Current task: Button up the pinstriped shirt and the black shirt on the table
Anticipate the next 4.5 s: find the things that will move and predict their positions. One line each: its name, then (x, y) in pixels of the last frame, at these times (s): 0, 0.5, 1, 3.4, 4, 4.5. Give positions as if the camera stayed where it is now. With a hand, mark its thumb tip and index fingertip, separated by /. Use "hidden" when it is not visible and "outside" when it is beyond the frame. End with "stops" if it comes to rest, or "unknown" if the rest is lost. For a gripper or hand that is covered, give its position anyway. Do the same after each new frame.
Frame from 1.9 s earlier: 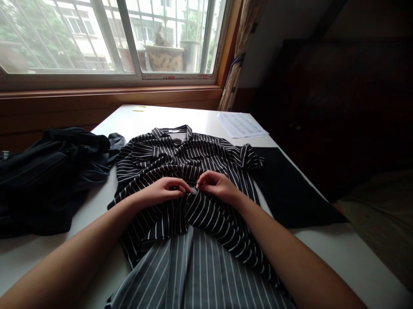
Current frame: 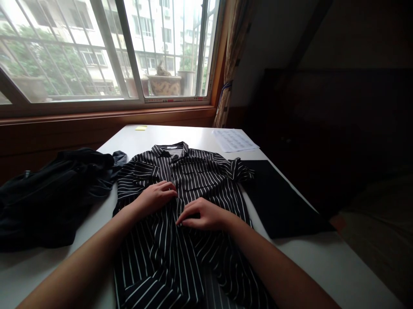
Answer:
black pinstriped shirt: (183, 215) (182, 214) (185, 213) (72, 179) (61, 167) (74, 179)
left hand: (172, 196)/(178, 197) (161, 182)/(167, 181) (168, 189)/(169, 187) (91, 160)/(82, 152) (121, 179)/(123, 160) (175, 206)/(181, 207)
right hand: (185, 224)/(176, 225) (187, 212)/(182, 186) (186, 218)/(184, 182) (199, 192)/(193, 190) (230, 176)/(231, 168) (237, 175)/(239, 174)

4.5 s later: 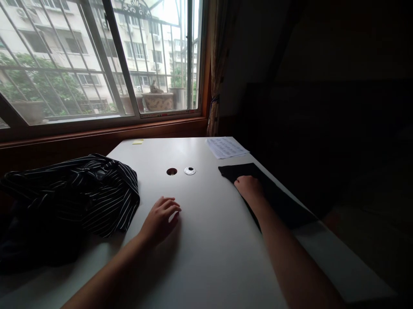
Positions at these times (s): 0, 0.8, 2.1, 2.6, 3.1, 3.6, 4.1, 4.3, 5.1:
black shirt with striped cuffs: (270, 197) (197, 208) (199, 210) (204, 201) (198, 200) (205, 204) (204, 207) (204, 209) (202, 227)
left hand: (177, 213)/(183, 213) (165, 200)/(165, 199) (182, 233)/(191, 236) (169, 220)/(181, 219) (121, 185)/(120, 177) (179, 222)/(187, 211) (164, 214)/(176, 204) (164, 218)/(173, 212) (168, 209)/(172, 204)
right hand: (232, 179)/(234, 178) (214, 177)/(209, 178) (202, 196)/(196, 183) (218, 184)/(216, 184) (241, 164)/(241, 166) (228, 177)/(227, 173) (225, 193)/(231, 194) (229, 196)/(235, 197) (235, 185)/(237, 182)

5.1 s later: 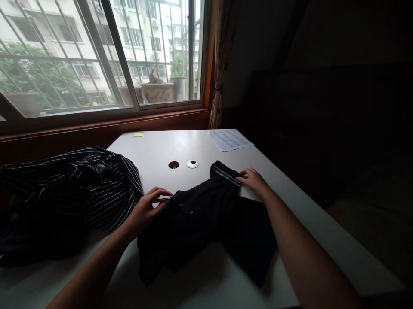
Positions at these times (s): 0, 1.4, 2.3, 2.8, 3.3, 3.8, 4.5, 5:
black shirt with striped cuffs: (205, 221) (202, 227) (195, 235) (193, 235) (192, 237) (192, 237) (191, 239) (192, 240)
left hand: (170, 203)/(174, 198) (173, 216)/(178, 213) (173, 204)/(173, 207) (167, 197)/(167, 197) (173, 206)/(171, 203) (173, 207)/(176, 198) (174, 209)/(176, 208) (173, 206)/(176, 206)
right hand: (238, 178)/(240, 176) (220, 176)/(217, 173) (193, 194)/(190, 194) (183, 204)/(183, 198) (182, 210)/(180, 201) (184, 203)/(180, 203) (180, 208)/(180, 208) (180, 209)/(179, 208)

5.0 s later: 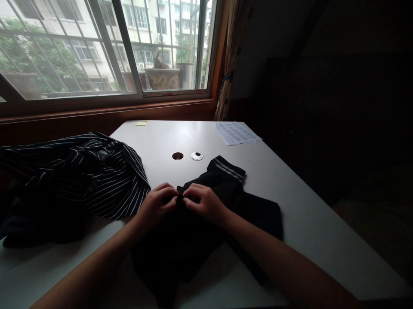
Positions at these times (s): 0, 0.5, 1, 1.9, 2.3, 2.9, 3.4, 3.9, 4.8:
black shirt with striped cuffs: (196, 233) (196, 235) (196, 234) (195, 232) (196, 232) (196, 232) (197, 232) (212, 220) (203, 220)
left hand: (178, 198)/(180, 198) (181, 199)/(181, 201) (178, 201)/(181, 200) (181, 198)/(182, 200) (182, 202)/(183, 202) (178, 200)/(181, 196) (182, 203)/(183, 199) (185, 244)/(204, 233) (188, 220)/(195, 209)
right hand: (185, 201)/(184, 200) (187, 200)/(186, 201) (184, 201)/(183, 200) (187, 198)/(186, 199) (191, 193)/(188, 192) (192, 196)/(187, 194) (193, 193)/(189, 191) (220, 173)/(221, 170) (216, 179)/(216, 176)

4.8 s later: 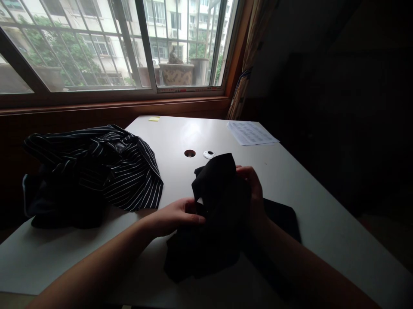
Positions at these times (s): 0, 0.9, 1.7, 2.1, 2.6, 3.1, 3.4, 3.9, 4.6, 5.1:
black shirt with striped cuffs: (221, 221) (217, 221) (216, 222) (216, 222) (215, 223) (216, 228) (216, 231) stops
left hand: (205, 220)/(212, 209) (189, 191)/(184, 178) (191, 194)/(184, 177) (186, 187)/(179, 172) (172, 174)/(177, 175) (188, 191)/(192, 187) (191, 196)/(200, 189) (190, 198)/(195, 195) (194, 199)/(197, 199) (196, 200)/(197, 201)
right hand: (236, 180)/(236, 177) (225, 180)/(225, 178) (223, 182)/(223, 178) (222, 181)/(222, 177) (224, 180)/(224, 176) (209, 188)/(207, 186) (205, 199)/(200, 195) (205, 198)/(202, 193) (203, 195)/(202, 195) (201, 198)/(205, 202)

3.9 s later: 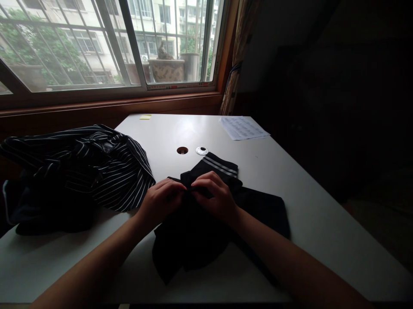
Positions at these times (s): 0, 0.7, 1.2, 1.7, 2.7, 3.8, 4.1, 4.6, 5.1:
right hand: (196, 193)/(192, 188) (193, 190)/(193, 190) (192, 194)/(196, 197) (189, 196)/(187, 193) (193, 189)/(192, 187) (192, 190)/(191, 186) (192, 190)/(190, 186) stops

